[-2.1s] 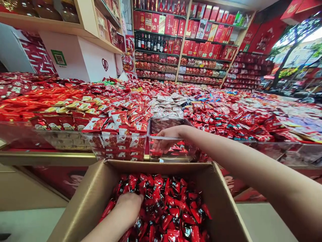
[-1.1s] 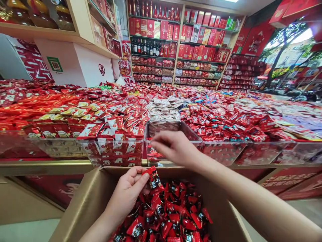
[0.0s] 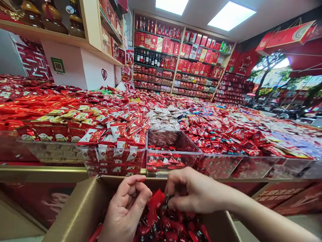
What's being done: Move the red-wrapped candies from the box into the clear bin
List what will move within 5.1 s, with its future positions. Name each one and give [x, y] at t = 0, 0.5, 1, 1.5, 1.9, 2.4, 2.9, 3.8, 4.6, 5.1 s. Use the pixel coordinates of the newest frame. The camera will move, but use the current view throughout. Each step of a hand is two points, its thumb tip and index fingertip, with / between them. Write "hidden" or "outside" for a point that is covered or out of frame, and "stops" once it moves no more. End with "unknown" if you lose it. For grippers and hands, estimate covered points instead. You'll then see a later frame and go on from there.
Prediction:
red and black wrapped candy: [158, 201] [158, 146] [152, 162] [153, 166] [153, 166] hidden hidden hidden hidden hidden
red and black wrapped candy: hidden hidden hidden hidden hidden hidden hidden [160, 222] [167, 201] [165, 205]
left hand: [148, 188]/[143, 179] [152, 192]/[151, 185] [159, 203]/[161, 201] [162, 206]/[164, 208] [164, 210]/[166, 214] [162, 240]/[167, 238] unknown
right hand: [172, 204]/[171, 196] [162, 155]/[161, 150] [157, 172]/[157, 162] [158, 170]/[152, 166] [154, 167]/[154, 164] [150, 162]/[153, 160] [152, 163]/[153, 163] [166, 186]/[162, 178] [174, 201]/[172, 194] [169, 212]/[169, 205]

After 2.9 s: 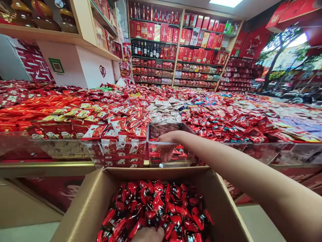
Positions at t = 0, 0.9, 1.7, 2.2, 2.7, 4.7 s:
red and black wrapped candy: hidden [163, 206] [169, 188] [166, 192] [163, 189] hidden
right hand: [153, 154]/[155, 155] [165, 174]/[161, 168] [175, 188]/[173, 181] [171, 197]/[170, 192] [170, 190]/[171, 189] [163, 153]/[164, 152]

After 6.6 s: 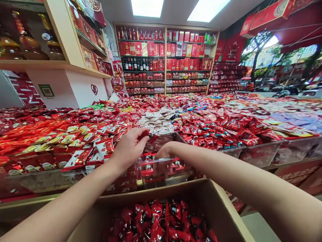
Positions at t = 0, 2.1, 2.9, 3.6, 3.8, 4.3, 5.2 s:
left hand: [149, 138]/[151, 133] [168, 171]/[163, 174] [166, 172]/[160, 175] [162, 172]/[158, 173] [162, 172]/[158, 173] [162, 170]/[157, 171] [166, 162]/[162, 164]
right hand: [157, 179]/[155, 180] [162, 172]/[163, 174] [165, 176]/[166, 175] [165, 173]/[162, 172] [164, 173]/[161, 169] [166, 173]/[165, 173] [168, 171]/[165, 167]

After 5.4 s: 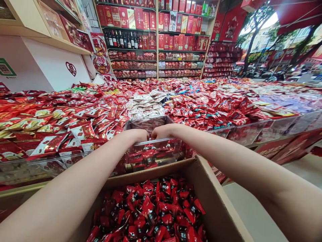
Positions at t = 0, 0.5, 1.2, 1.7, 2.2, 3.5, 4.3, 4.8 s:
red and black wrapped candy: hidden hidden [141, 208] [138, 198] [145, 163] hidden hidden hidden
right hand: [155, 147]/[153, 145] [160, 208]/[163, 206] [146, 204]/[142, 204] [142, 193]/[149, 194] [155, 163]/[153, 161] [150, 156]/[155, 153] [148, 155]/[153, 151] [147, 153]/[151, 150]

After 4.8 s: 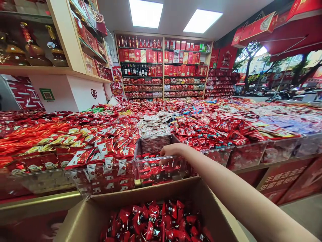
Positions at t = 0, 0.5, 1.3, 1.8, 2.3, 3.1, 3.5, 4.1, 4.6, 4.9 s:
red and black wrapped candy: hidden [155, 212] [152, 143] [159, 148] [162, 152] hidden hidden hidden hidden hidden
right hand: [157, 167]/[160, 165] [159, 168]/[162, 164] [161, 168]/[162, 165] [162, 167]/[166, 168] [165, 169]/[169, 170] [166, 169]/[166, 169] [164, 170]/[165, 169] [164, 170]/[165, 169] [165, 169]/[164, 167] [163, 167]/[162, 164]

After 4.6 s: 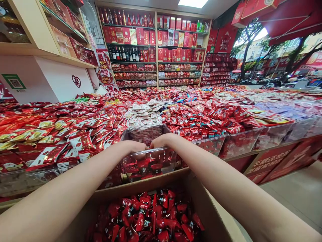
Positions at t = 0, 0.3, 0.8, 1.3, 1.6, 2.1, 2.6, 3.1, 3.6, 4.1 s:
red and black wrapped candy: hidden hidden hidden hidden hidden hidden [149, 218] [126, 221] [131, 204] [159, 135]
left hand: [150, 160]/[147, 161] [151, 161]/[146, 162] [147, 165]/[144, 165] [147, 168]/[144, 169] [147, 163]/[143, 164] [127, 148]/[135, 147] [121, 217]/[132, 213] [131, 225]/[134, 222] [140, 214]/[139, 192] [133, 218]/[132, 194]
right hand: [152, 164]/[152, 161] [150, 161]/[150, 157] [152, 163]/[151, 161] [151, 162]/[151, 158] [152, 161]/[151, 158] [148, 134]/[150, 135] [149, 236]/[152, 222] outside/[139, 231] [134, 214]/[142, 205] [160, 138]/[159, 137]

